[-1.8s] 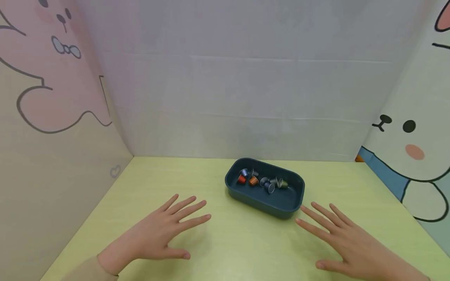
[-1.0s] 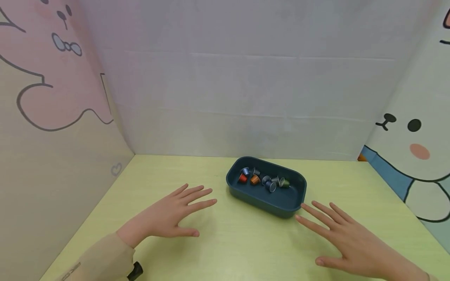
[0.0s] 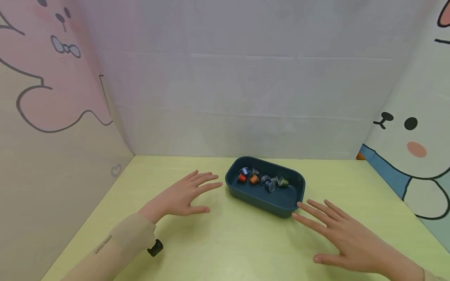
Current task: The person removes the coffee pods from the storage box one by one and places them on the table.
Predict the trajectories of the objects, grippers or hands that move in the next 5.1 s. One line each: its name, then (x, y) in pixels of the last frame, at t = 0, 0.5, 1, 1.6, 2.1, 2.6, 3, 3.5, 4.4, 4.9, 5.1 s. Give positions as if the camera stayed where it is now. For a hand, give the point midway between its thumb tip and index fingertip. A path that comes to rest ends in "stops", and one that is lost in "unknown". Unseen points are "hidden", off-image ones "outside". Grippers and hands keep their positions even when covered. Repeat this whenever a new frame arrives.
dark blue storage box: (265, 187) (265, 187) (265, 187) (265, 187) (266, 187) (265, 187) (263, 189) (261, 190) (256, 194) (251, 196) (247, 196)
left hand: (215, 197) (222, 193) (229, 193) (233, 193) (232, 191) (231, 192) (230, 195) (229, 199) (224, 208) (220, 211) (216, 212)

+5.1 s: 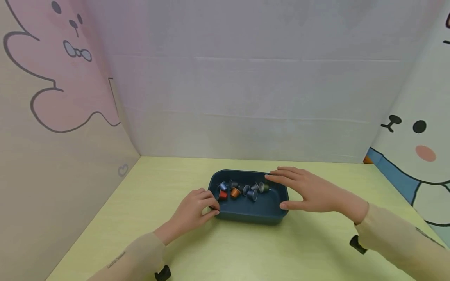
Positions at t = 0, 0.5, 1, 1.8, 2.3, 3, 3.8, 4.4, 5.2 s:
dark blue storage box: (248, 197) (243, 199) (241, 200) (238, 203) (236, 204) (236, 204) (234, 205) (234, 205) (229, 207)
red coffee pod: (223, 195) (223, 195) (223, 195) (223, 195) (223, 195) (223, 195) (209, 209) (207, 208) (213, 182)
left hand: (218, 213) (212, 216) (209, 218) (206, 223) (204, 223) (204, 223) (202, 224) (202, 224) (195, 227)
right hand: (272, 191) (262, 183) (250, 179) (228, 175) (213, 180) (207, 197) (205, 209) (205, 206) (213, 180)

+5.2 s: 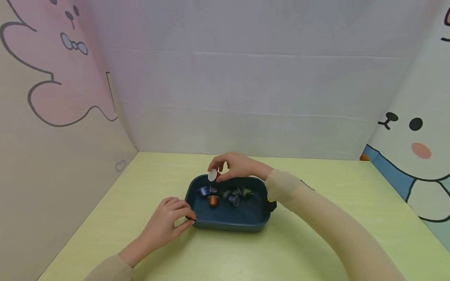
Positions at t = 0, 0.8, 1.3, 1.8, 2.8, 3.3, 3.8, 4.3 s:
red coffee pod: (214, 175) (236, 166) (246, 168) (259, 174) (273, 185) (274, 194) stops
right hand: (211, 176) (233, 167) (243, 169) (255, 175) (269, 186) (271, 195) stops

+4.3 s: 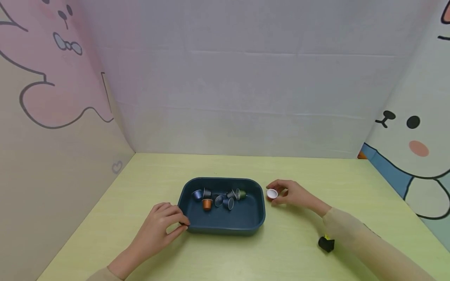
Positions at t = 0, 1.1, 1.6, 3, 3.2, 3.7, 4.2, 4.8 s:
right hand: (268, 196) (273, 187) (275, 178) (248, 173) (243, 176) (234, 180) (228, 190) (230, 196)

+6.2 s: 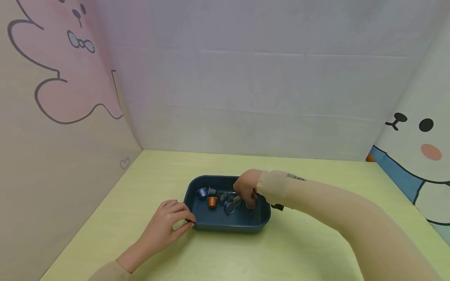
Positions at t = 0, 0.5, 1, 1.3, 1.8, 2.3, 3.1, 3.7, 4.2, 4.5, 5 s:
green coffee pod: (249, 203) (247, 201) (240, 194) (236, 189) (236, 181) (245, 174) (265, 174) (279, 177) (288, 181) (292, 184) (294, 189)
right hand: (252, 206) (246, 204) (242, 197) (236, 193) (233, 183) (241, 177) (261, 176) (277, 179) (285, 182) (288, 184) (291, 189)

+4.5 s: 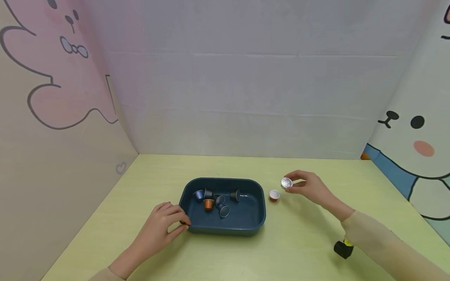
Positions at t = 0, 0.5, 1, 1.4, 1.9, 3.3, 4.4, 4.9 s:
green coffee pod: (287, 183) (290, 189) (289, 192) (290, 193) stops
right hand: (284, 184) (286, 189) (286, 192) (287, 194) (287, 194) (287, 195) (285, 190) (280, 180)

